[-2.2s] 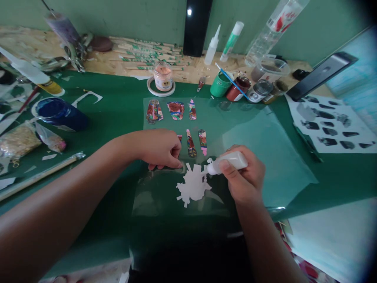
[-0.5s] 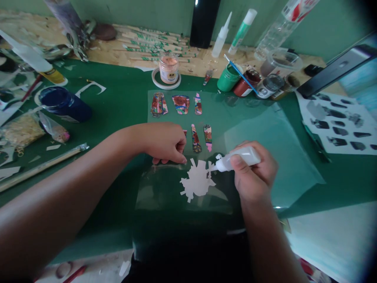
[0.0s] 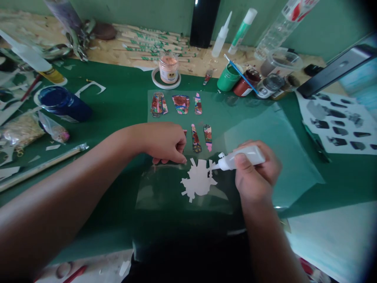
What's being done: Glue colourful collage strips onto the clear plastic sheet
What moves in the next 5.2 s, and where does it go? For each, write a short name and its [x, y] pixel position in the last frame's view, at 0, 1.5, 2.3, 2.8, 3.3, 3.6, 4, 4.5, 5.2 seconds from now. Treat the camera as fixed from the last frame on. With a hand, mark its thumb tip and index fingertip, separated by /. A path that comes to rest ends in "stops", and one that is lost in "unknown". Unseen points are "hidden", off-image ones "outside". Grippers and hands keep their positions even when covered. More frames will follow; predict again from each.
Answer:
white glue bottle with yellow label: [240, 158] [244, 154] [244, 154] [254, 150] [262, 149] [272, 149] [266, 173] [235, 171] [237, 171]
right hand: [237, 154]/[236, 158] [239, 148]/[243, 159] [236, 147]/[242, 159] [253, 145]/[251, 148] [266, 144]/[260, 144] [284, 144]/[264, 136] [249, 176]/[255, 164] [221, 171]/[227, 168] [222, 170]/[230, 168]

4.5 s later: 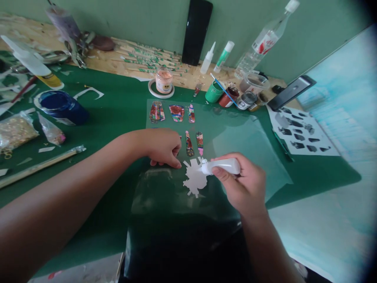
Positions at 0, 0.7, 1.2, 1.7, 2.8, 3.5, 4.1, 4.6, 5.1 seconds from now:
white glue bottle with yellow label: [221, 167] [222, 167] [219, 167] [225, 168] [227, 182] [225, 173] [246, 170] [256, 173] [313, 160]
right hand: [210, 167]/[215, 165] [211, 166]/[217, 165] [208, 166]/[213, 166] [215, 166]/[220, 167] [216, 181]/[220, 178] [215, 173]/[219, 170] [240, 167]/[243, 162] [241, 175]/[244, 161] [306, 164]/[278, 160]

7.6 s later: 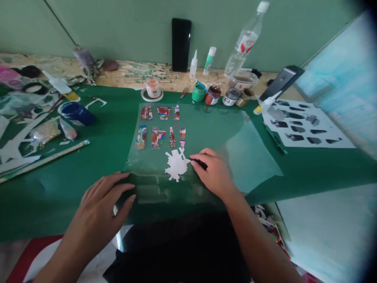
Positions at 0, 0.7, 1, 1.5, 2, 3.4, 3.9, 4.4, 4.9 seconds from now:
colourful paper figure cutout with white back: [177, 164] [177, 164] [177, 164] [177, 164] [177, 164] [165, 190] [164, 187] [150, 191] [123, 181]
left hand: [131, 197]/[132, 188] [125, 206]/[124, 191] [125, 206]/[124, 191] [126, 206]/[124, 192] [127, 204]/[124, 192] [127, 210]/[126, 193] [137, 203]/[131, 189] [137, 200]/[132, 189] [137, 199]/[134, 188]
right hand: [193, 161]/[188, 160] [193, 165]/[190, 169] [195, 164]/[192, 168] [196, 165]/[194, 167] [195, 164]/[194, 165] [180, 180]/[181, 187] [183, 178]/[183, 183] [171, 181]/[167, 186] [142, 190]/[143, 197]

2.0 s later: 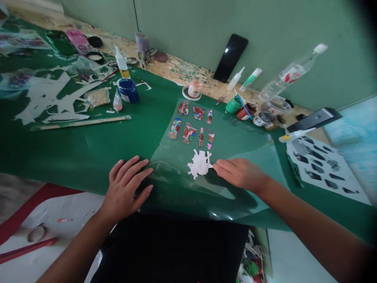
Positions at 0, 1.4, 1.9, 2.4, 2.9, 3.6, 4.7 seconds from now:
colourful paper figure cutout with white back: [200, 164] [202, 181] [204, 177] [192, 176] [173, 160] [173, 156] [170, 154]
right hand: [220, 168]/[217, 169] [226, 176]/[222, 183] [233, 175]/[226, 180] [223, 174]/[213, 177] [195, 173]/[194, 179] [187, 168]/[186, 174] [178, 159]/[181, 162]

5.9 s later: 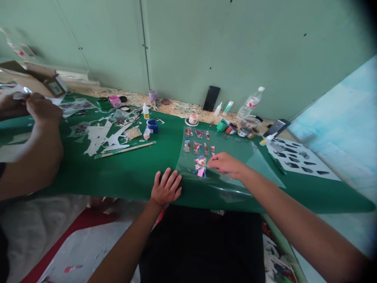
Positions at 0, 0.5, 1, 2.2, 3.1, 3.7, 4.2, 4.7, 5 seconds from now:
left hand: [181, 187]/[181, 177] [180, 187]/[182, 177] [179, 186]/[182, 176] [180, 156]/[180, 151] [178, 158]/[180, 156] stops
right hand: [207, 167]/[212, 168] [214, 163]/[211, 160] [218, 162]/[213, 160] [211, 166]/[205, 168] [211, 166]/[203, 166] [208, 166]/[201, 167] [206, 167]/[199, 168] [207, 170]/[198, 171] [206, 172]/[198, 173]

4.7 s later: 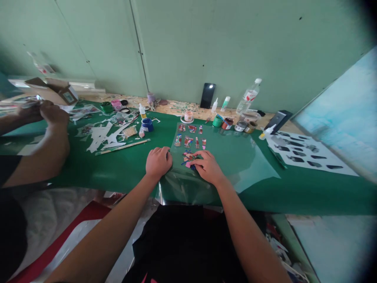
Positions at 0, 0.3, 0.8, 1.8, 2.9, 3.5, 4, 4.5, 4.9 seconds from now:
right hand: [197, 163]/[188, 165] [196, 165]/[187, 167] [194, 166]/[186, 167] [195, 164]/[186, 163] [185, 175]/[182, 165] [186, 169]/[185, 159] [186, 169]/[185, 159] [186, 168]/[186, 157] [186, 166]/[186, 155]

